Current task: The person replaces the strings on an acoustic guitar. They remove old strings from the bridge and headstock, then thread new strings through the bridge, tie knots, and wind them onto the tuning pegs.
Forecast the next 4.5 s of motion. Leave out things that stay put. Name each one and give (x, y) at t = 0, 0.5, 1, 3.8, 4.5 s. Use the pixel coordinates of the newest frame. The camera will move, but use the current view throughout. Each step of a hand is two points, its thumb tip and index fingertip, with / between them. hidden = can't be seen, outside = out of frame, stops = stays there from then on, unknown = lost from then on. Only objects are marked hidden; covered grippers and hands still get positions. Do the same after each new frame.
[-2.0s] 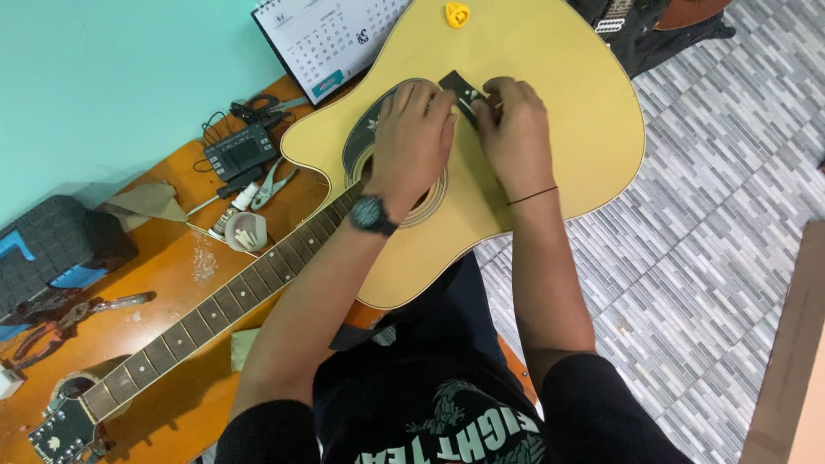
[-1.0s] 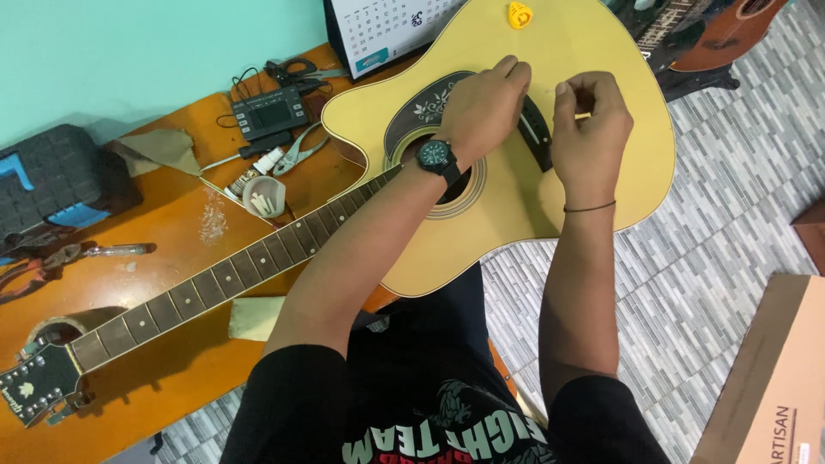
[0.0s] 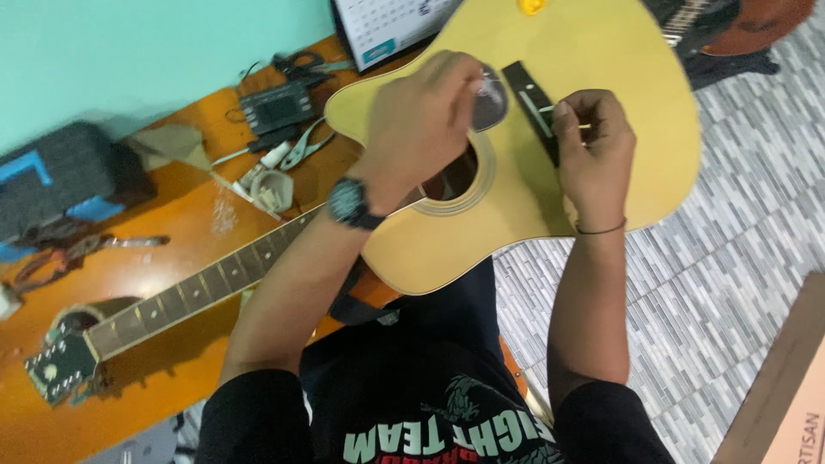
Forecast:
white bridge pin: (547, 110) (286, 194) hidden hidden hidden
thin metal guitar string: hidden (197, 224) (169, 260) (190, 288) (252, 237)
left hand: (475, 84)/(478, 84) (201, 220)/(204, 215) (179, 259)/(178, 257) (140, 271)/(135, 281) (235, 255)/(232, 247)
right hand: (566, 107)/(566, 107) (295, 186)/(295, 185) (255, 191)/(263, 184) (411, 43)/(408, 34) (263, 221)/(262, 226)

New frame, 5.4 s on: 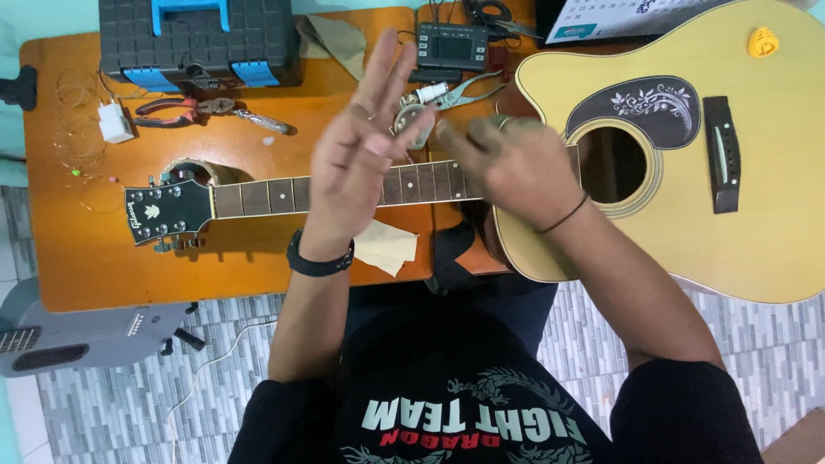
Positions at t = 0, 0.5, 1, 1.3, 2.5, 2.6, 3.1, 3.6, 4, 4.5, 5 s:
thin metal guitar string: (380, 126) (443, 172) (390, 174) (382, 172) (420, 170) (418, 168) (400, 134) (432, 166) (467, 202) (423, 208) (388, 173)
left hand: (390, 133)/(387, 157) (442, 182)/(464, 191) (384, 188)/(399, 214) (373, 181)/(387, 217) (404, 159)/(424, 166) (401, 157)/(419, 163) (344, 138)/(356, 153) (432, 177)/(444, 182) (464, 216)/(473, 232) (405, 225)/(420, 250) (385, 189)/(401, 207)
right hand: (471, 132)/(446, 125) (465, 152)/(471, 155) (467, 145)/(472, 153) (468, 144)/(472, 152) (432, 200)/(436, 188) (430, 187)/(430, 180) (503, 156)/(477, 145) (465, 212)/(459, 217) (516, 176)/(503, 173) (457, 216)/(431, 183) (458, 177)/(443, 162)

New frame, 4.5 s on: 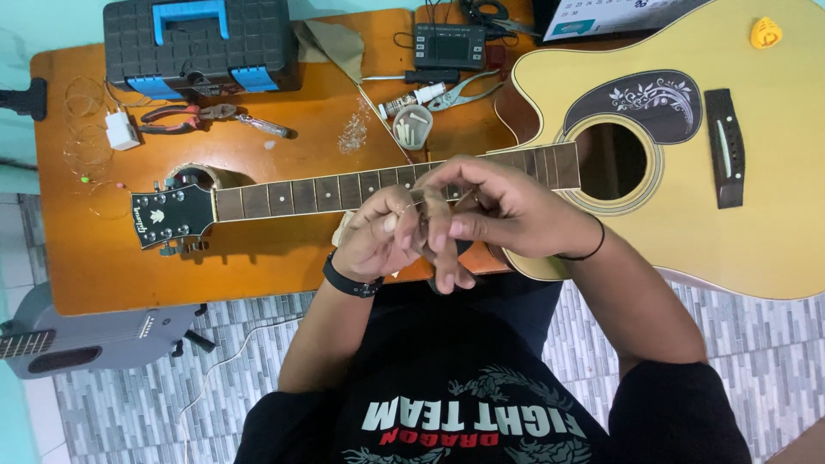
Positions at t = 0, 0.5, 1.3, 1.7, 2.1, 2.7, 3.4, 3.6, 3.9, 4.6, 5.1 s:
thin metal guitar string: (415, 208) (381, 173) (465, 211) (369, 198) (451, 181) (466, 217) (463, 209) (464, 202) (461, 204) (472, 220) (455, 204)
left hand: (396, 224)/(412, 249) (376, 189)/(392, 207) (468, 228)/(480, 247) (368, 218)/(388, 231) (458, 193)/(468, 200) (467, 219)/(463, 251) (456, 206)/(470, 213) (450, 198)/(466, 206) (447, 197)/(459, 205) (449, 205)/(463, 209) (429, 193)/(442, 202)
right hand: (450, 215)/(425, 183) (452, 176)/(437, 161) (480, 200)/(478, 175) (454, 195)/(440, 195) (475, 198)/(470, 206) (472, 209)/(471, 212) (464, 194)/(461, 192) (462, 188)/(456, 190) (463, 204)/(456, 209) (487, 223)/(473, 245) (458, 220)/(466, 203)

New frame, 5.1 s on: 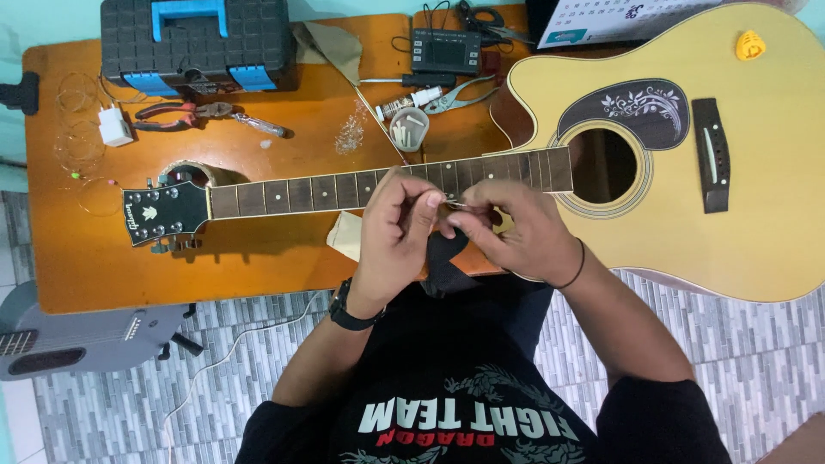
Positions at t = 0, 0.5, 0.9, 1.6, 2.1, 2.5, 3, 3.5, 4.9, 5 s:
thin metal guitar string: (452, 204) (449, 199) (452, 199) (461, 196) (444, 193) (464, 192) (434, 208) (451, 215) (423, 213) (429, 213)
left hand: (428, 192)/(440, 200) (436, 181)/(436, 191) (444, 187)/(449, 197) (454, 188)/(461, 200) (417, 181)/(429, 192) (461, 227)/(457, 224) (424, 190)/(410, 219) (436, 216)/(448, 213) (408, 194)/(415, 192) (418, 201)/(431, 185)
right hand: (455, 219)/(463, 204) (461, 215)/(454, 211) (464, 216)/(461, 209) (456, 190)/(456, 188) (474, 202)/(471, 210) (497, 187)/(494, 191) (462, 230)/(460, 237) (481, 206)/(479, 211) (472, 234)/(467, 236) (474, 232)/(468, 234)

